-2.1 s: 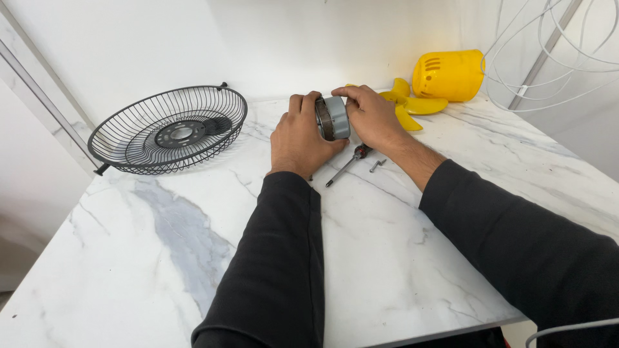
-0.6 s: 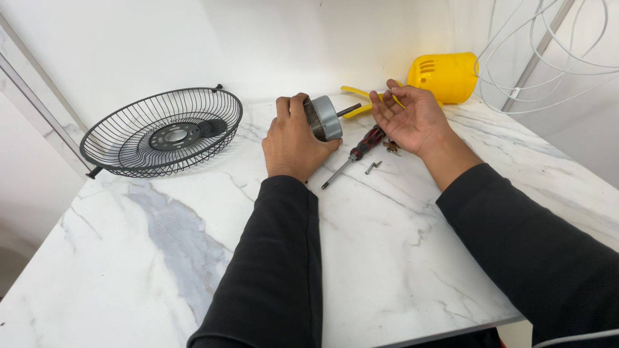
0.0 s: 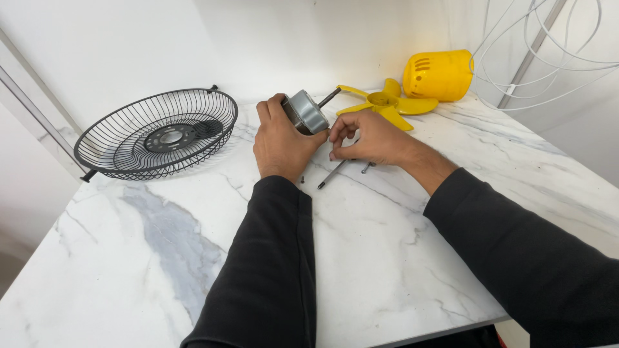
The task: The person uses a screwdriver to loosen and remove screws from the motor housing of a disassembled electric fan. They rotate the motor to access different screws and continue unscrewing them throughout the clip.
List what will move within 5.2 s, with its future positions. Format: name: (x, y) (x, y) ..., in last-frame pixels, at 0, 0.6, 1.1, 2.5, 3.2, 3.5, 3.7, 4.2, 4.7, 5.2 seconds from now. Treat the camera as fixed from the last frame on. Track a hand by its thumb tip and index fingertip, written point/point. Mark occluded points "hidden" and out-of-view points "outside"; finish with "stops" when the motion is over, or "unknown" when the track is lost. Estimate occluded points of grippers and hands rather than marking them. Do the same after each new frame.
grey metal fan motor: (305, 113) (318, 114) (324, 113) (332, 100) (339, 101) (340, 100) (340, 101) (339, 102) (336, 102) (334, 103)
left hand: (326, 132)/(282, 98) (340, 140)/(300, 95) (342, 144)/(304, 98) (356, 131)/(303, 87) (353, 136)/(315, 89) (352, 132)/(306, 83) (352, 133)/(311, 84) (359, 141)/(307, 84) (362, 134)/(314, 79) (356, 132)/(310, 91)
right hand: (332, 159)/(334, 147) (325, 126)/(355, 75) (320, 125)/(337, 95) (318, 121)/(340, 92) (326, 119)/(347, 91) (328, 115)/(350, 90) (325, 116)/(340, 95) (335, 109)/(339, 96) (334, 105)/(337, 104) (331, 109)/(333, 104)

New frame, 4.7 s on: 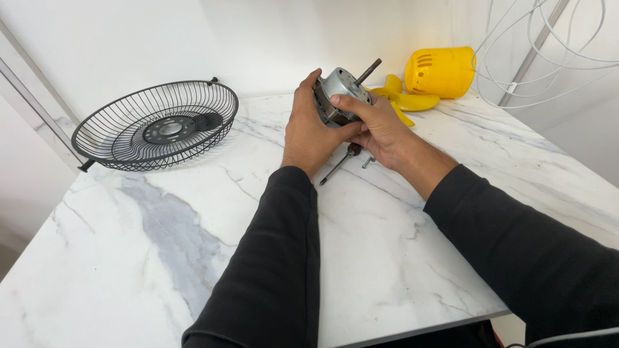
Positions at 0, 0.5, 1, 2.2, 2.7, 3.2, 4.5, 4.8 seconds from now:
grey metal fan motor: (339, 97) (336, 98) (332, 97) (316, 109) (315, 110) (318, 114) (317, 116) (322, 115)
left hand: (364, 129)/(316, 72) (358, 127)/(313, 85) (355, 125)/(309, 88) (345, 138)/(296, 98) (337, 137)/(299, 92) (334, 127)/(308, 97) (288, 101)/(293, 92) (326, 110)/(327, 95)
right hand: (337, 99)/(339, 99) (333, 103)/(335, 99) (325, 106)/(331, 99) (324, 120)/(336, 110) (333, 115)/(344, 112) (336, 119)/(357, 122) (330, 137)/(333, 139) (342, 102)/(340, 108)

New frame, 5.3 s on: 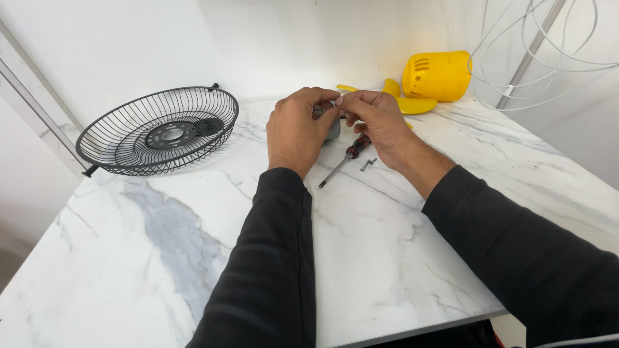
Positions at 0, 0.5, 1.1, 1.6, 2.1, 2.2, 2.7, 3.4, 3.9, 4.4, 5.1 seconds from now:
left hand: (335, 109)/(335, 99) (316, 99)/(314, 96) (300, 117)/(301, 115) (305, 120)/(302, 119) (304, 118)/(304, 120) (306, 117)/(305, 118) (306, 116)/(307, 113) (303, 115)/(302, 108) (301, 116)/(302, 111) (303, 117)/(304, 107) (305, 121)/(306, 115)
right hand: (340, 100)/(339, 111) (341, 102)/(339, 109) (322, 133)/(325, 110) (325, 123)/(330, 116) (327, 122)/(330, 115) (327, 121)/(331, 115) (328, 120)/(330, 102) (327, 121)/(330, 116) stops

